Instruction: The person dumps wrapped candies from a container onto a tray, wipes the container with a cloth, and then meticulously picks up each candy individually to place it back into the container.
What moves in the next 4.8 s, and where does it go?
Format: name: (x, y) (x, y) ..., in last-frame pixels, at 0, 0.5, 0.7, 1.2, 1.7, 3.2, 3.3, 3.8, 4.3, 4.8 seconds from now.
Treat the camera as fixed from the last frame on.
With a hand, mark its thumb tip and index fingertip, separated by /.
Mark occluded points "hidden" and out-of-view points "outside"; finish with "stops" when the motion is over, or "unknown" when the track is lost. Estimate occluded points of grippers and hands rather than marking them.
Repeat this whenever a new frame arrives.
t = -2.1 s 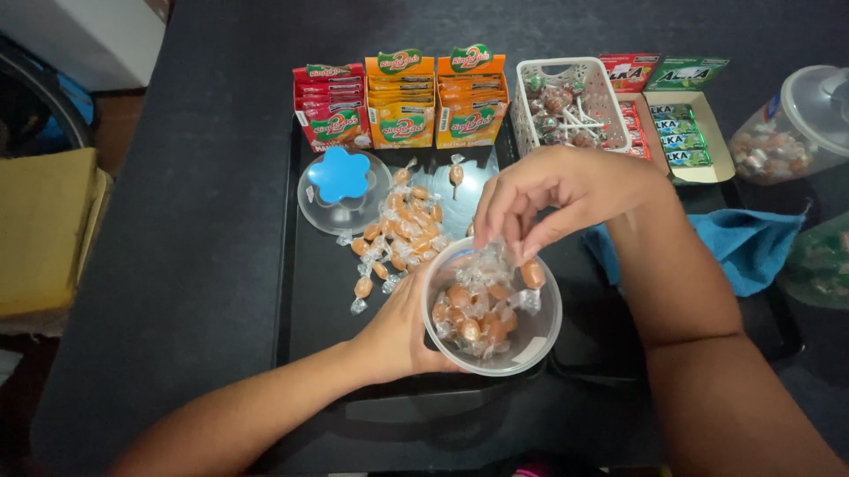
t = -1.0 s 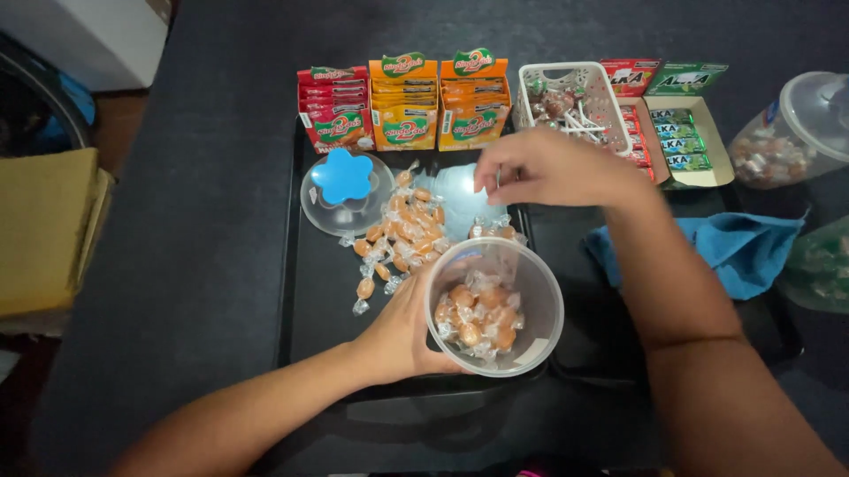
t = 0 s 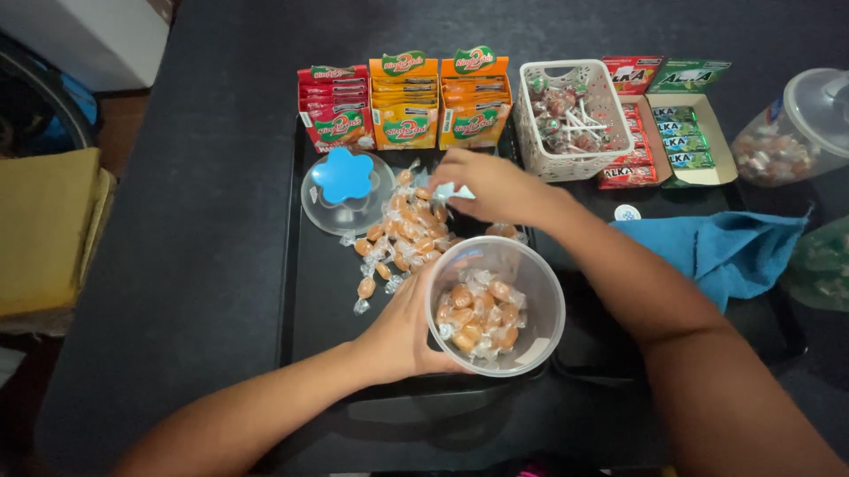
orange candy in clear wrapper: hidden hidden hidden hidden hidden hidden hidden hidden (459, 210) (478, 188)
right hand: (450, 201)/(434, 191) (467, 189)/(467, 180) (503, 225)/(499, 216) (493, 233)/(472, 216) (482, 182)/(479, 187) (503, 251)/(497, 211) (510, 240)/(498, 213) (492, 210)/(487, 198) (475, 212)/(469, 195) (481, 207)/(473, 187)

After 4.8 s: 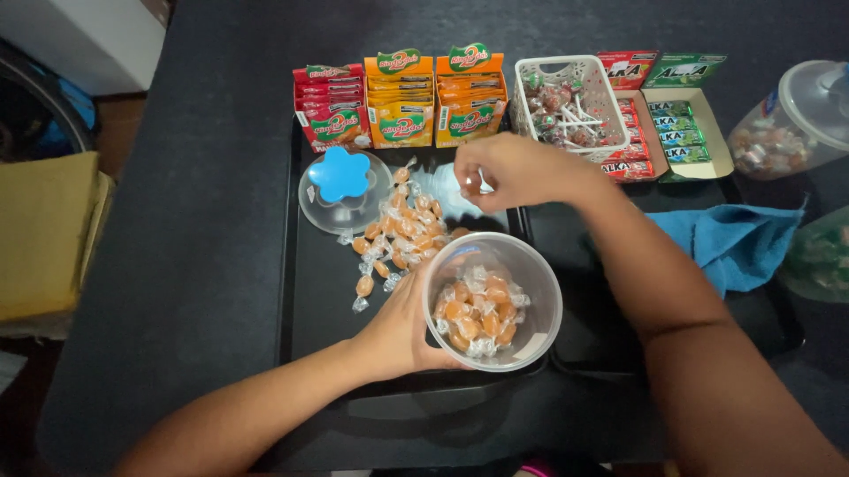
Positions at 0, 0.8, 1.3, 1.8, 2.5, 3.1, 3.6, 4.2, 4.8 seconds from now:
left hand: (484, 372)/(456, 245) (454, 364)/(439, 242) (430, 275)/(444, 225) (464, 219)/(459, 174) (431, 230)/(451, 181) (474, 365)/(485, 236) (448, 356)/(467, 233) (450, 358)/(467, 257) (449, 355)/(471, 261)
right hand: (476, 203)/(468, 183) (451, 226)/(445, 193) (481, 229)/(468, 203) (489, 175)/(483, 158) (487, 193)/(485, 173) (475, 163)/(476, 164) (462, 179)/(459, 164) (463, 200)/(457, 189) (490, 205)/(474, 177)

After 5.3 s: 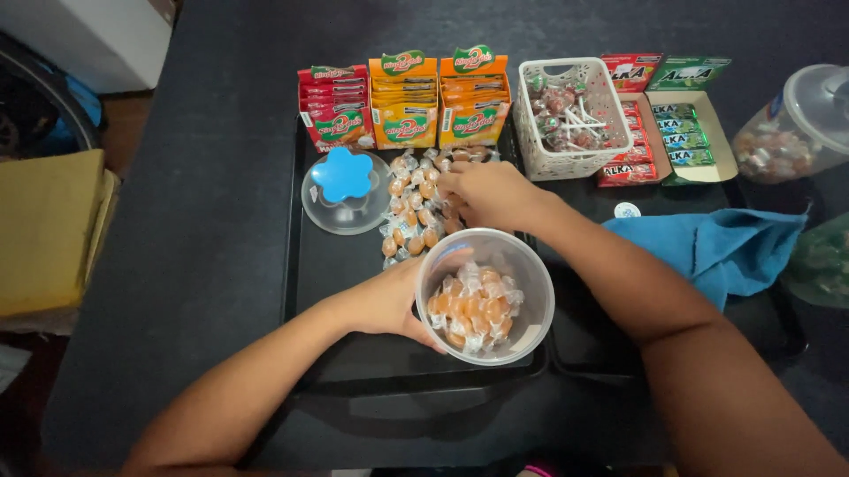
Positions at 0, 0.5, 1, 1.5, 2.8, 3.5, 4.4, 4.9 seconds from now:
right hand: (464, 210)/(450, 193) (489, 194)/(483, 179) (499, 205)/(487, 188) (451, 193)/(453, 176) (494, 239)/(469, 197) (456, 183)/(445, 170) (462, 182)/(458, 174) (474, 175)/(467, 166)

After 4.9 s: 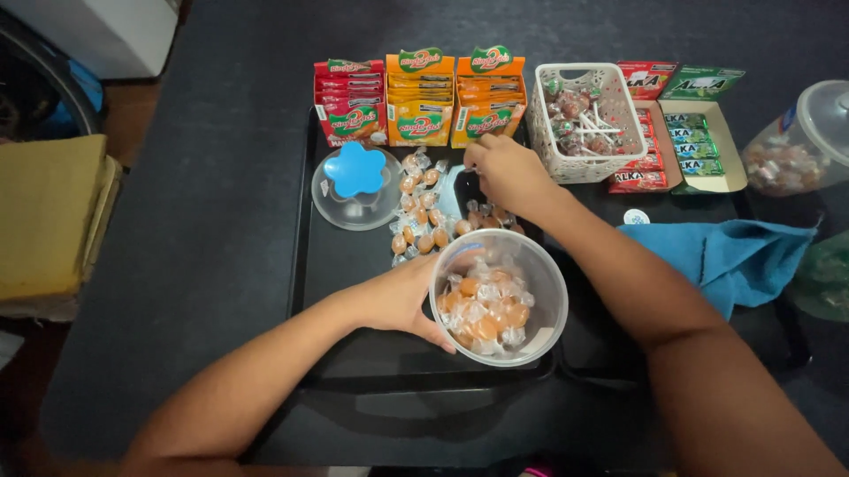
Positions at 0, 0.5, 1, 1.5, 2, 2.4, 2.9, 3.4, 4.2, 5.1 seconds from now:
right hand: (483, 176)/(476, 166) (500, 177)/(484, 163) (495, 223)/(498, 208) (484, 211)/(483, 193) (486, 184)/(484, 168) (493, 195)/(489, 179) (479, 197)/(476, 181) (491, 196)/(483, 174) (482, 245)/(475, 231) (499, 232)/(505, 216)

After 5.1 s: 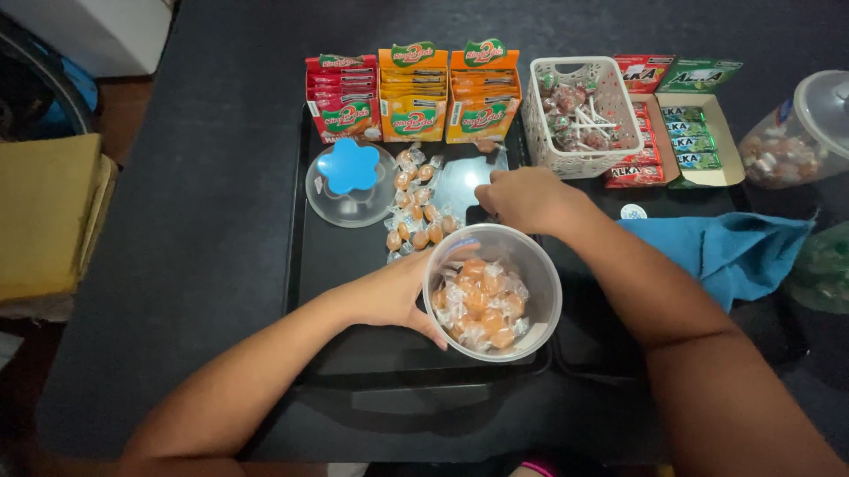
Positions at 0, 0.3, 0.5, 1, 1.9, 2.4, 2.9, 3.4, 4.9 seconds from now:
right hand: (496, 227)/(502, 211) (509, 235)/(502, 214) (479, 162)/(477, 147) (490, 172)/(488, 162) (420, 229)/(391, 173) (412, 248)/(404, 209) (430, 220)/(411, 185) (470, 236)/(439, 174) (487, 222)/(457, 155)

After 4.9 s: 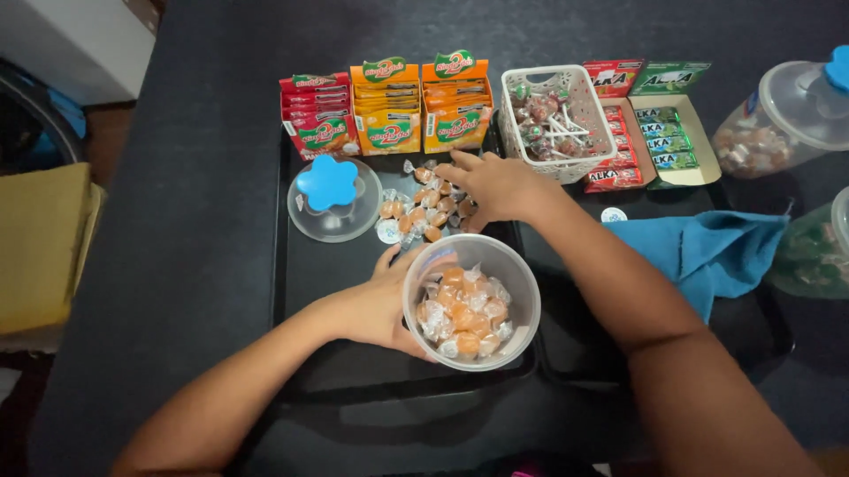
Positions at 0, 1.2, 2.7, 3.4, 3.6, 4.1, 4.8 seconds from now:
clear round plastic container: (471, 302) (458, 282) stops
left hand: (437, 372)/(457, 268) (436, 361)/(438, 251) stops
right hand: (470, 236)/(437, 171) (456, 180)/(453, 180) (436, 193)/(422, 191) (417, 193)/(408, 186) (419, 197)/(413, 188) (420, 195)/(404, 183) (436, 192)/(433, 179)

